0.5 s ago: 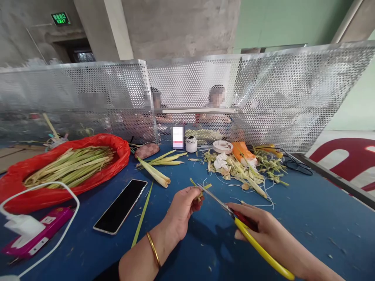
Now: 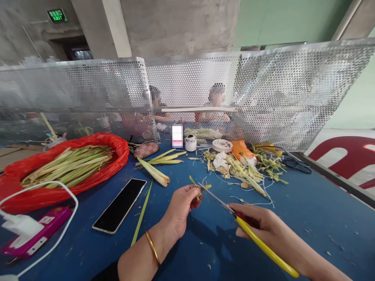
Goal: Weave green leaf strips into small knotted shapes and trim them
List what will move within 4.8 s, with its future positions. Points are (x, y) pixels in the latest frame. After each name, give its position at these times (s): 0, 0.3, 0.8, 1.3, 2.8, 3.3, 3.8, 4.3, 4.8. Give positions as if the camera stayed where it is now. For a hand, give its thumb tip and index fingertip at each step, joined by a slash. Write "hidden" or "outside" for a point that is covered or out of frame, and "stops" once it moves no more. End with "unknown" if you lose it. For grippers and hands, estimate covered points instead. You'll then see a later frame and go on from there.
yellow-handled scissors: (239, 219) (241, 221) (244, 209) (240, 210) (237, 217) (235, 218) (235, 221) (235, 209) (233, 213)
small woven green leaf knot: (199, 193) (197, 194) (195, 185) (198, 180) (193, 186) (192, 186) (192, 187) (200, 185) (212, 191)
left hand: (202, 189)/(202, 193) (203, 188)/(203, 194) (195, 179)/(194, 186) (195, 182)/(194, 181) (201, 190)/(202, 186) (202, 187)/(203, 189) (202, 185)/(203, 189) (204, 189)/(207, 185) (219, 199)/(217, 197)
right hand: (233, 227)/(226, 214) (236, 228)/(227, 214) (239, 215)/(229, 197) (233, 218)/(224, 200) (231, 223)/(224, 201) (230, 227)/(224, 202) (229, 226)/(223, 204) (241, 212)/(238, 201) (229, 196)/(225, 193)

